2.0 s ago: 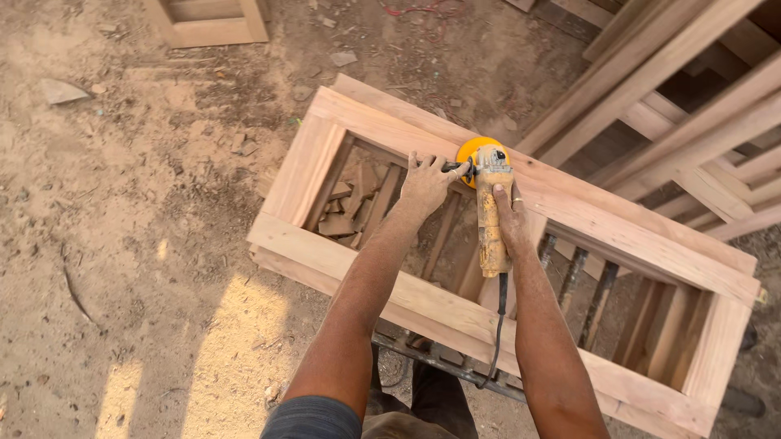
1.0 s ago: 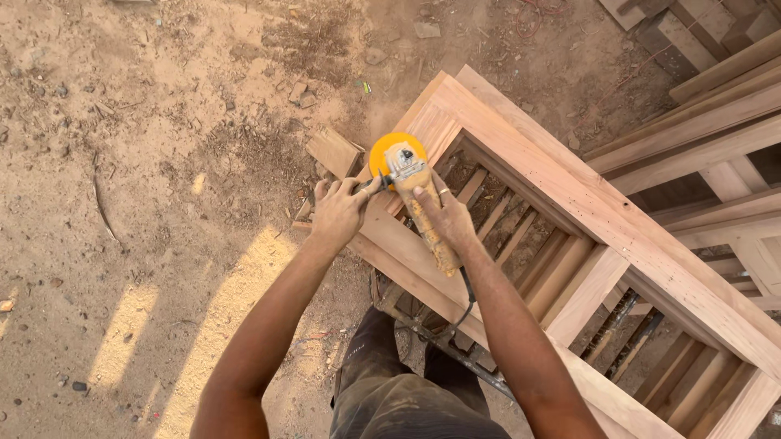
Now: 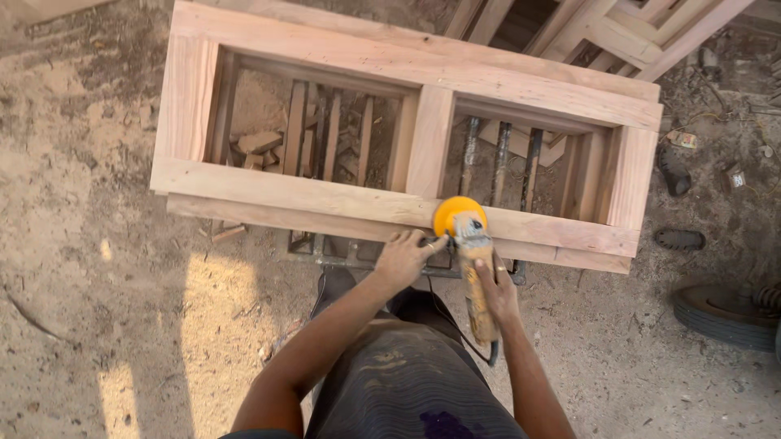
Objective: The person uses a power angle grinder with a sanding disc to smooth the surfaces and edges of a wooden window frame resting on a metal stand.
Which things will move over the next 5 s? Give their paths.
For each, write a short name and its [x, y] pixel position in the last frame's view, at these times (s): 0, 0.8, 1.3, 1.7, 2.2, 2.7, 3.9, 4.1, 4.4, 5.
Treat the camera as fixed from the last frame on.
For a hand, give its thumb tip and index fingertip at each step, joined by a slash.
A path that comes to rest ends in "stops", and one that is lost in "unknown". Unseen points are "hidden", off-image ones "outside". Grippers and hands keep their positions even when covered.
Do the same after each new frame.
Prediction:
yellow angle grinder: [473, 256] [464, 202] [349, 178] [223, 224] [230, 223] [252, 204] [283, 217] [286, 219] [297, 233] [327, 225]
blue pen: hidden hidden hidden hidden hidden hidden [530, 341] [486, 258] [421, 207] [521, 226]
left hand: [418, 257]/[445, 237] [428, 270]/[446, 259] [353, 226]/[347, 211] [253, 254]/[235, 241] [257, 255]/[245, 254] [277, 238]/[266, 233] [300, 254]/[285, 240] [305, 258]/[284, 238] [319, 271]/[287, 250] [346, 266]/[315, 241]
right hand: [477, 261]/[490, 249] [466, 206]/[446, 209] [379, 206]/[371, 207] [438, 273]/[440, 280] [453, 301]/[451, 303] [447, 329]/[448, 329] [519, 342]/[520, 334] [476, 261]/[486, 260] [418, 209]/[416, 203] [509, 220]/[502, 216]

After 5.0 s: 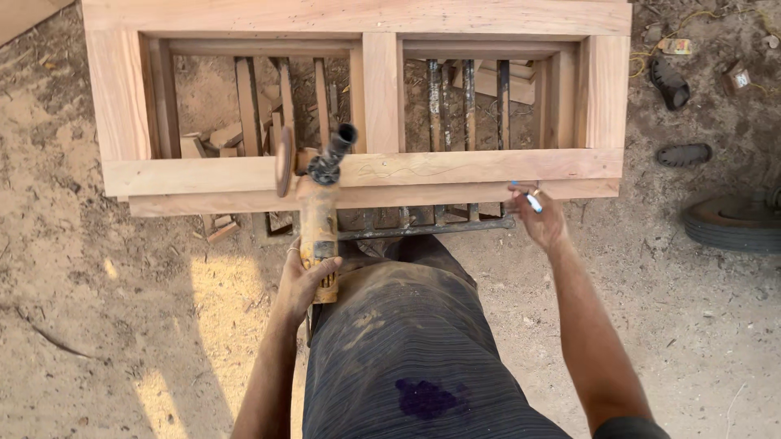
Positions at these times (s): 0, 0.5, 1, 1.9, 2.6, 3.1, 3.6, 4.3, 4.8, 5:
yellow angle grinder: [318, 219] [547, 237] [616, 358] [599, 345] [571, 352] [564, 302] [449, 136] [312, 140] [319, 150] [325, 151]
two-pane wooden window frame: [381, 93] [381, 93] [450, 88] [499, 161] [413, 143] [409, 58] stops
blue pen: [528, 199] [525, 216] hidden hidden [567, 331] [548, 293] [528, 253] [480, 318] hidden hidden
left hand: [341, 261]/[310, 236] [515, 285]/[498, 231] [395, 195]/[384, 131] [360, 201]/[340, 171] [366, 64]/[335, 31] [471, 231]/[476, 209] [433, 190]/[422, 169] [332, 187]/[306, 187] [339, 199]/[312, 196] [340, 201]/[314, 197]
right hand: [514, 194]/[508, 189] [551, 248]/[528, 221] [623, 366]/[618, 343] [607, 357]/[594, 331] [580, 363]/[571, 338] [571, 309]/[562, 283] [522, 252]/[515, 236] [467, 293]/[461, 306] [462, 275]/[461, 283] [459, 278]/[459, 280]

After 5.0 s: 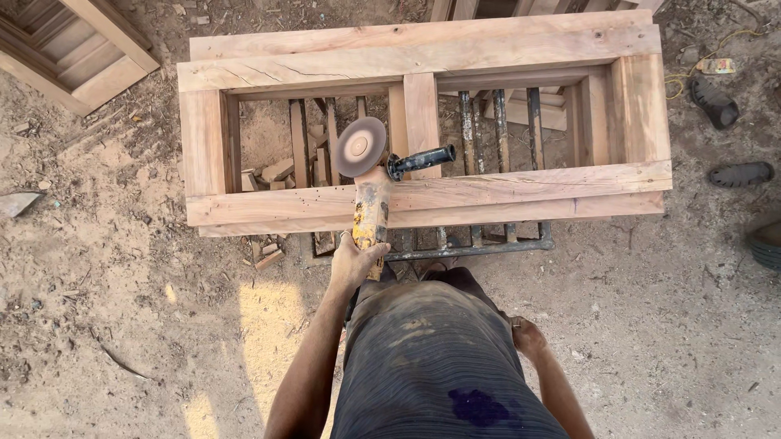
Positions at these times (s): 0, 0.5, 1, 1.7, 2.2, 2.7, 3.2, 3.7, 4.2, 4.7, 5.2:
yellow angle grinder: [371, 201] [523, 210] [629, 230] [628, 205] [516, 219] [440, 211] [528, 234] [540, 230] [456, 203] [519, 223] [527, 224]
left hand: [385, 246]/[360, 242] [502, 263]/[488, 234] [557, 267]/[560, 250] [519, 267]/[509, 248] [471, 236]/[473, 217] [404, 229]/[408, 210] [481, 248]/[497, 225] [488, 243]/[508, 217] [413, 224]/[421, 203] [471, 242]/[484, 217] [476, 244]/[493, 217]
right hand: [500, 318]/[500, 320] [539, 227]/[520, 206] [645, 236]/[612, 214] [602, 229]/[657, 195] [505, 246]/[546, 200] [442, 238]/[458, 185] [521, 261]/[556, 212] [544, 233]/[563, 211] [456, 203]/[467, 173] [525, 225]/[537, 201] [534, 225]/[544, 201]

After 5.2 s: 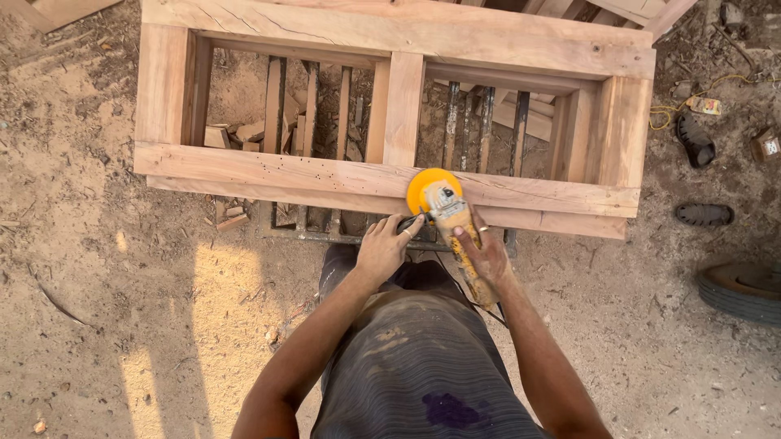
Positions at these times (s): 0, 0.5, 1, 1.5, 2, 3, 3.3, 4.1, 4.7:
yellow angle grinder: [455, 227] [408, 143] [397, 66] [348, 70] [409, 85] [397, 110] [390, 66] [359, 47] [427, 75]
left hand: [403, 241]/[422, 216] [359, 158]/[375, 133] [341, 74]/[365, 47] [295, 80]/[314, 50] [356, 96]/[378, 66] [348, 108]/[366, 90] [340, 61]/[357, 39] [312, 60]/[325, 35] [374, 71]/[396, 50]
right hand: [460, 229]/[476, 204] [409, 139]/[427, 121] [395, 54]/[421, 47] [347, 63]/[373, 54] [408, 74]/[433, 72] [398, 105]/[423, 103] [384, 56]/[410, 53] [355, 29]/[379, 27] [427, 64]/[450, 79]

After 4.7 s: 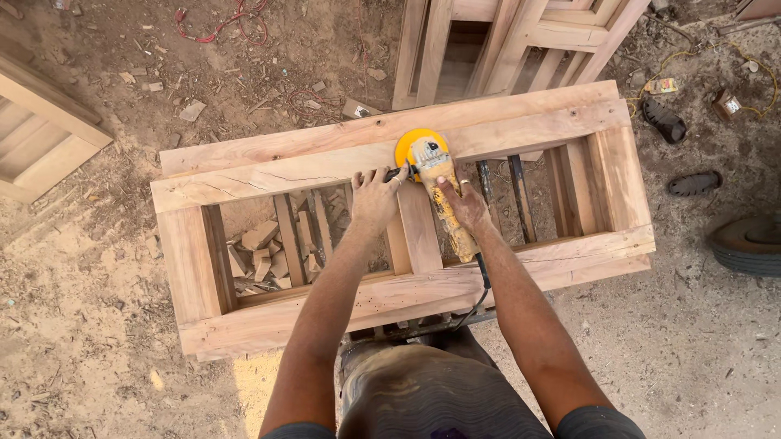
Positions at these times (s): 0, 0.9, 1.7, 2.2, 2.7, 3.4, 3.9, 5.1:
yellow angle grinder: [439, 184] [431, 241] [445, 314] [433, 348] [460, 338] [443, 324] [258, 346] [277, 343]
left hand: [388, 191]/[406, 168] [386, 250]/[398, 227] [397, 325]/[408, 304] [386, 375]/[395, 352] [411, 361]/[428, 338] [402, 342]/[412, 318] [243, 385]/[231, 362] [258, 382]/[246, 357]
right hand: [440, 181]/[458, 176] [433, 243]/[450, 217] [447, 324]/[458, 288] [438, 362]/[443, 318] [469, 353]/[475, 311] [443, 330]/[445, 300] [250, 352]/[259, 311] [264, 352]/[284, 310]

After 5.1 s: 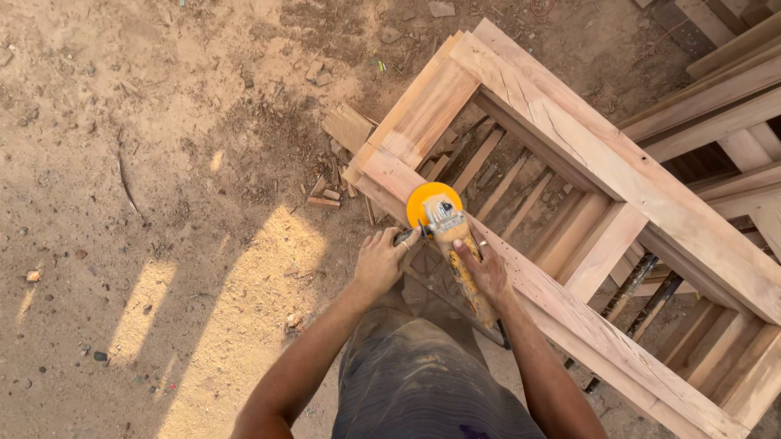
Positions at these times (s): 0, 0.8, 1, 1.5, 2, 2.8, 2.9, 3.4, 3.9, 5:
yellow angle grinder: [455, 241] [454, 237] [448, 230] [438, 157] [480, 84] [552, 142] [569, 163] [569, 143] [474, 70] [440, 139]
left hand: [398, 254]/[418, 227] [402, 255]/[420, 224] [392, 248]/[412, 218] [391, 162]/[403, 140] [426, 80]/[446, 61] [503, 127]/[531, 107] [525, 142]/[553, 125] [525, 122]/[556, 105] [420, 65]/[441, 47] [390, 145]/[405, 124]
right hand: [456, 239]/[471, 223] [455, 237]/[472, 228] [448, 231]/[465, 213] [440, 154]/[457, 138] [484, 72]/[500, 67] [561, 133]/[578, 137] [581, 156]/[585, 160] [581, 133]/[589, 131] [479, 59]/[495, 53] [441, 134]/[457, 135]

